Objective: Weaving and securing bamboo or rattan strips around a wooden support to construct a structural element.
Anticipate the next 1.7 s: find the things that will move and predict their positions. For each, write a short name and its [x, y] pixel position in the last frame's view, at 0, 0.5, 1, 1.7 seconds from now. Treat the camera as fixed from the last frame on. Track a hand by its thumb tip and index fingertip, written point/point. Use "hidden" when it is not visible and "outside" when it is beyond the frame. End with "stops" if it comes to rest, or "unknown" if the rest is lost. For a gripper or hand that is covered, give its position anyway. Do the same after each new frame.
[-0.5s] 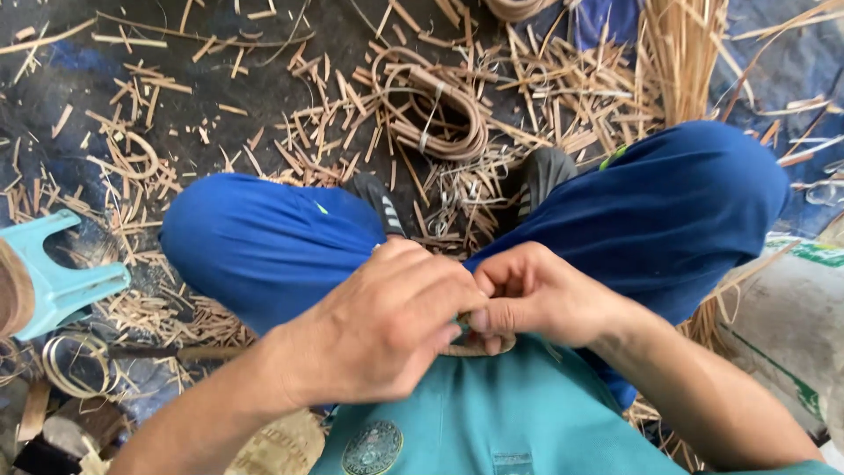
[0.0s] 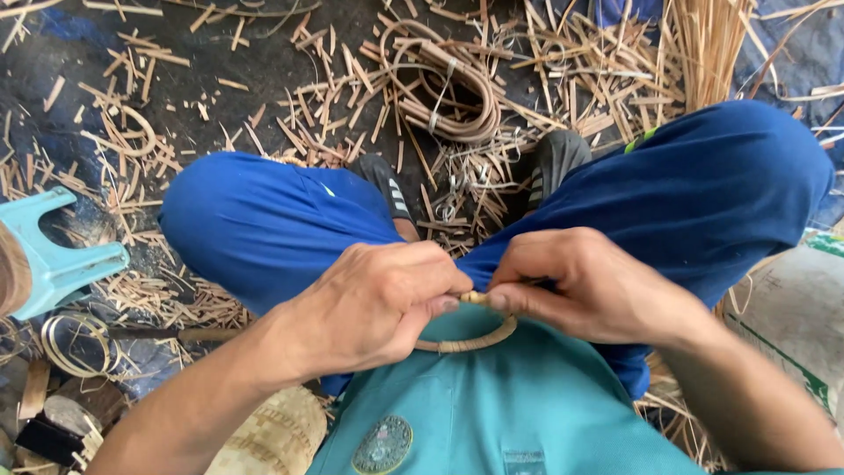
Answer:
right hand: [493, 302]/[495, 297] [478, 312]/[474, 285] [490, 319]/[489, 313] [486, 315]/[492, 303]

